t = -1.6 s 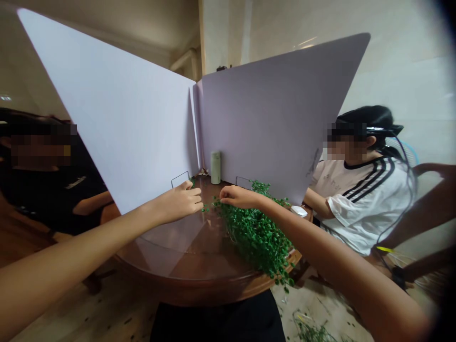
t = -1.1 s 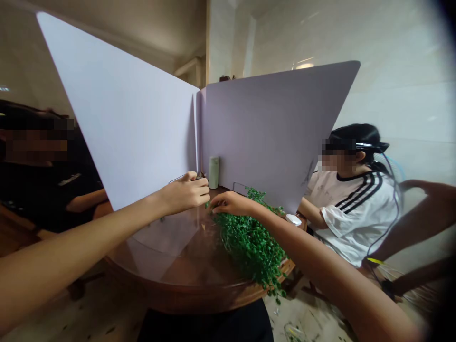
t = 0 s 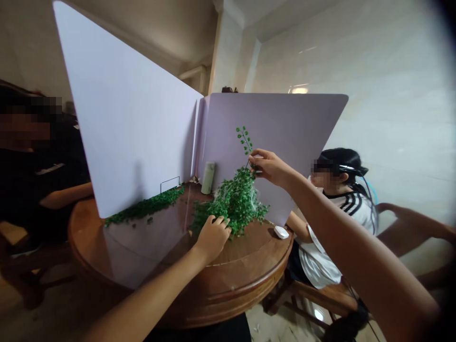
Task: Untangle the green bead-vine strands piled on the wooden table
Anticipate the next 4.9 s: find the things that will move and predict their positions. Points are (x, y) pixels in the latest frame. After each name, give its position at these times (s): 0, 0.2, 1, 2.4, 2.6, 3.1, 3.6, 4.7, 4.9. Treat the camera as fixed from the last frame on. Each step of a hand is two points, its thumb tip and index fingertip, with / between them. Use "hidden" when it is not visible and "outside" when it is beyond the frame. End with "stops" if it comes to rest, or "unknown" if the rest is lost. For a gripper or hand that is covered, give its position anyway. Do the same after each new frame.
tangled pile of green bead vines: (234, 205) (238, 212) (238, 221) (235, 226) (238, 226) (248, 219) (237, 225) (227, 217) (227, 220)
single green bead-vine strand: (249, 155) (250, 162) (244, 159) (245, 169) (250, 169) (272, 173) (248, 163) (254, 189) (251, 187)
left hand: (223, 235)/(229, 235) (214, 243)/(216, 246) (239, 191)/(241, 185) (225, 197)/(229, 207) (223, 198)/(226, 210) (195, 192)/(199, 200) (237, 217)/(229, 182) (215, 201)/(221, 188) (220, 217)/(217, 186)
right hand: (246, 158)/(251, 159) (247, 164)/(253, 165) (241, 161)/(246, 163) (247, 174)/(245, 174) (249, 173)/(250, 173) (265, 173)/(266, 174) (246, 164)/(250, 166) (253, 192)/(255, 193) (251, 190)/(253, 191)

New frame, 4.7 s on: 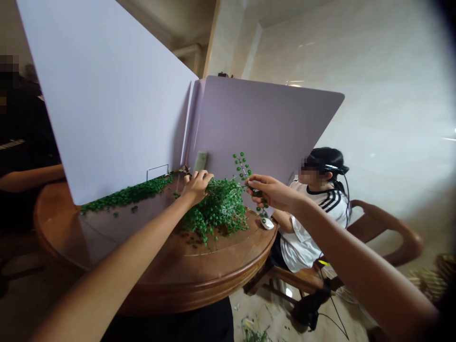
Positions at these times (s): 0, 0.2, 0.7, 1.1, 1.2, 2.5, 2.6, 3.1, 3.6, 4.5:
tangled pile of green bead vines: (217, 207) (217, 211) (214, 221) stops
single green bead-vine strand: (249, 181) (246, 179) (247, 218) (232, 252) (232, 252) (228, 261) (227, 261) (226, 263) (224, 266) (219, 275)
left hand: (206, 191)/(213, 178) (210, 207)/(210, 176) (223, 253)/(218, 236) (214, 265)/(215, 258) (213, 267)/(215, 261) (202, 274)/(205, 274) (201, 274)/(205, 273) (197, 266)/(204, 260) (209, 270)/(213, 271) (208, 271)/(212, 270)
right hand: (247, 184)/(249, 185) (246, 182)/(247, 183) (248, 220)/(249, 217) (243, 237)/(246, 235) (243, 238)/(246, 236) (242, 243)/(246, 240) (242, 244)/(246, 240) (242, 243)/(247, 242) (238, 247)/(243, 244) (210, 282)/(210, 273)

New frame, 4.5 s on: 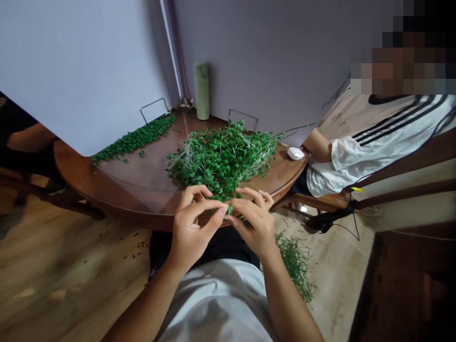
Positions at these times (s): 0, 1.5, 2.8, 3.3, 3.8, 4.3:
single green bead-vine strand: (235, 209) (239, 214) (252, 216) (234, 215) (237, 216) (238, 215)
left hand: (221, 207)/(225, 206) (217, 211)/(223, 213) (197, 207)/(197, 208) (213, 205)/(214, 203) (218, 209)/(219, 210) (219, 208)/(220, 210)
right hand: (227, 215)/(224, 208) (232, 212)/(235, 214) (260, 203)/(254, 210) (217, 220)/(217, 209) (222, 215)/(219, 209) (222, 214)/(220, 211)

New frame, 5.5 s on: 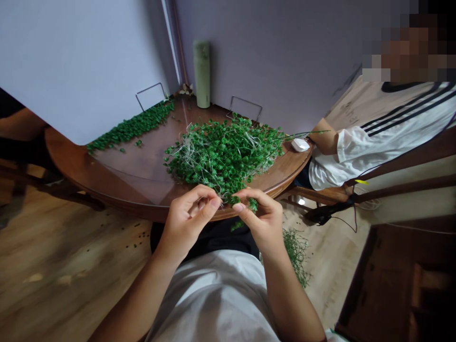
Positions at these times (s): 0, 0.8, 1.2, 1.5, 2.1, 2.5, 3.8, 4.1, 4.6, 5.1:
left hand: (220, 199)/(219, 204) (175, 181)/(176, 201) (170, 186)/(177, 209) (191, 200)/(186, 197) (188, 190)/(191, 181) (170, 191)/(178, 214) (161, 191)/(171, 210) (156, 204)/(170, 220) (167, 188)/(183, 192) (250, 98)/(260, 85)
right hand: (231, 206)/(234, 200) (239, 198)/(241, 192) (239, 197)/(241, 192) (240, 196)/(241, 192) (240, 197)/(241, 193) (239, 196)/(239, 192) (240, 196)/(240, 192) (242, 196)/(240, 193) (242, 196)/(240, 192) (224, 201)/(221, 200)

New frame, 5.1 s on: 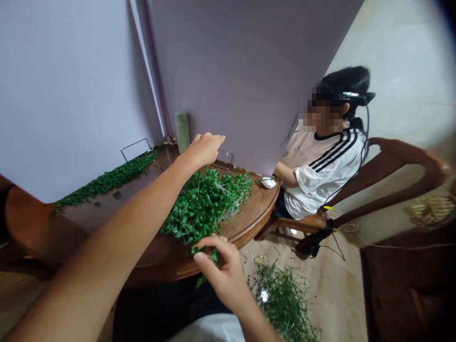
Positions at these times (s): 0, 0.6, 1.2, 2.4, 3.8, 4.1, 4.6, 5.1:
tangled pile of green bead vines: (202, 201) (202, 201) (202, 201) (204, 204) (190, 211) (187, 212) (190, 214) (199, 208)
single green bead-vine strand: (204, 256) (213, 253) (183, 272) (178, 316) stops
tangle of white threads: (163, 200) (163, 200) (163, 200) (164, 209) (141, 217) (133, 215) (130, 232) hidden
left hand: (218, 155)/(225, 145) (201, 226)/(207, 211) (163, 265)/(170, 257) (162, 205)/(165, 206) (116, 209)/(123, 211) (100, 206)/(107, 208) (111, 224)/(111, 214) (174, 225)/(176, 225)
right hand: (194, 255)/(193, 253) (206, 240)/(201, 240) (183, 254)/(179, 256) (203, 255)/(196, 247) (192, 209)/(192, 188) (190, 210)/(196, 189) (189, 239)/(201, 209) (191, 242)/(200, 215)

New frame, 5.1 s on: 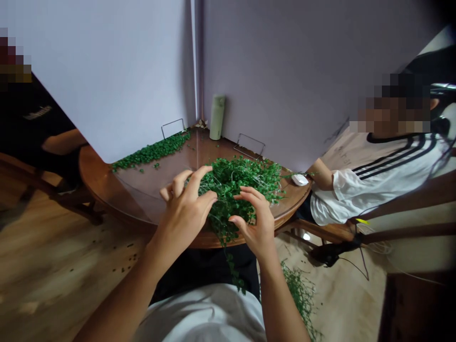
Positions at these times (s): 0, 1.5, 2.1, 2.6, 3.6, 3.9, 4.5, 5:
tangled pile of green bead vines: (239, 188) (231, 186) (228, 194) (228, 201) (223, 205) (219, 205) (212, 197) (214, 205)
tangle of white threads: hidden (210, 207) (210, 210) (204, 204) (187, 206) (190, 206) (188, 210) (197, 220)
left hand: (212, 199)/(214, 200) (209, 210)/(211, 193) (195, 204)/(199, 210) (183, 197)/(186, 206) (177, 189)/(180, 197) (176, 191)/(183, 202) (182, 205)/(161, 221) (188, 224)/(160, 244)
right hand: (229, 217)/(239, 195) (222, 201)/(219, 192) (253, 191)/(250, 198) (285, 185)/(280, 190) (313, 149)/(306, 148) (276, 205)/(291, 164) (201, 207)/(208, 215) (219, 205)/(227, 225)

